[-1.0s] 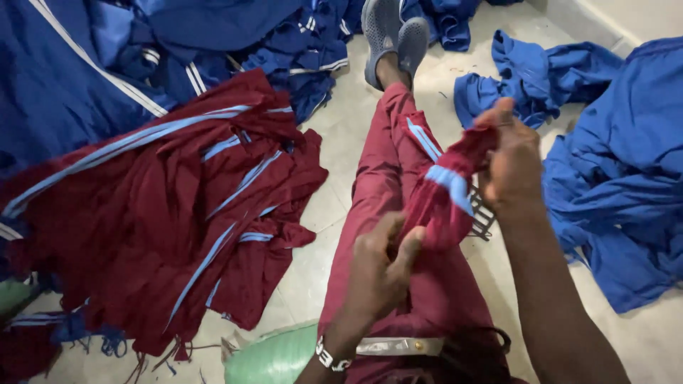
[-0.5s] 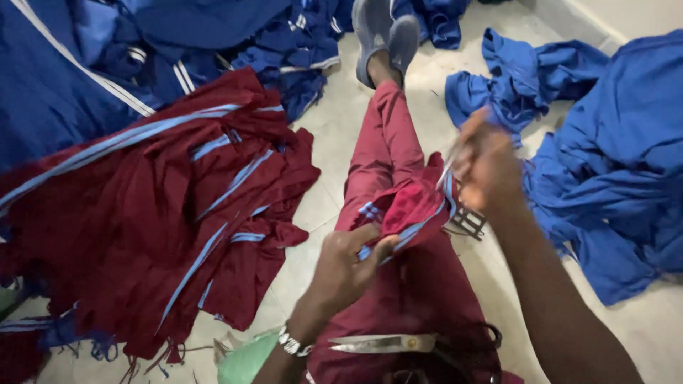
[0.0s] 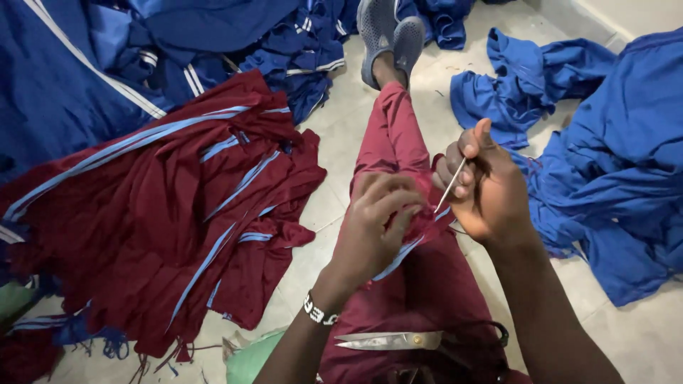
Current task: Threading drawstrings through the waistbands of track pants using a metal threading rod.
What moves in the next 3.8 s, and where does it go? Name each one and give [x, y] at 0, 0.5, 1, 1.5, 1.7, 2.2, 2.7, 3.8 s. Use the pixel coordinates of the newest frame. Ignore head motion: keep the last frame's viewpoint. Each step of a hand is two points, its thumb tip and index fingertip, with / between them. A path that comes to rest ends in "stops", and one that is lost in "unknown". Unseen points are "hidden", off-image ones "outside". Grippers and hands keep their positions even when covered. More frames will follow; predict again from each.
maroon track pants with light blue stripes: [418, 229] [415, 250] [390, 237] [389, 240] [392, 228] [402, 217] [391, 212] [416, 236]
metal threading rod: [450, 186] [454, 187] [407, 177] [408, 158] [482, 205] hidden hidden hidden
maroon drawstring cord: [429, 207] [421, 195] [345, 174] [364, 177] [336, 195] hidden hidden hidden
left hand: [420, 205]/[424, 191] [409, 196]/[421, 191] [321, 161]/[319, 150] [353, 190]/[364, 206] [319, 206]/[312, 193] [351, 222]/[339, 204] [376, 200]/[369, 196] [308, 197]/[310, 200]
right hand: [492, 121]/[468, 153] [494, 130]/[472, 160] [462, 152]/[441, 167] [455, 147]/[442, 155] [515, 135]/[491, 167] [348, 248]/[369, 232] [408, 191]/[412, 178] [449, 358]/[473, 348]

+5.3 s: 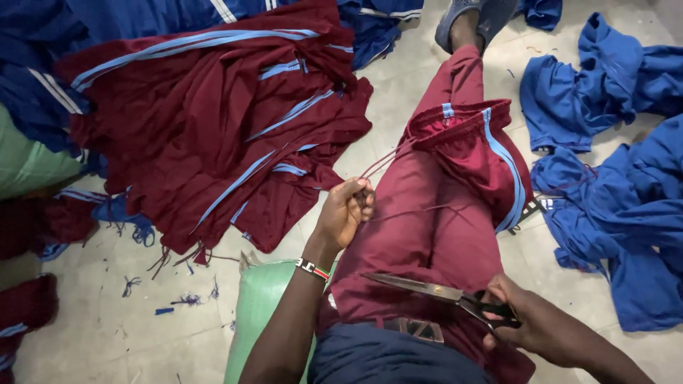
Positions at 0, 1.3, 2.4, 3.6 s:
maroon track pants with light blue stripes: [475, 155] [477, 152] [444, 23] [228, 46]
metal threading rod: hidden hidden [658, 252] [462, 217]
black-handled scissors: [443, 292] [422, 302] [416, 296] [416, 296]
maroon drawstring cord: [382, 162] [397, 191] [576, 232] [482, 174]
left hand: [364, 181]/[367, 190] [360, 168]/[361, 172] outside [451, 218]/[454, 214]
right hand: [486, 339]/[492, 311] [464, 342]/[478, 315] outside [487, 201]/[463, 202]

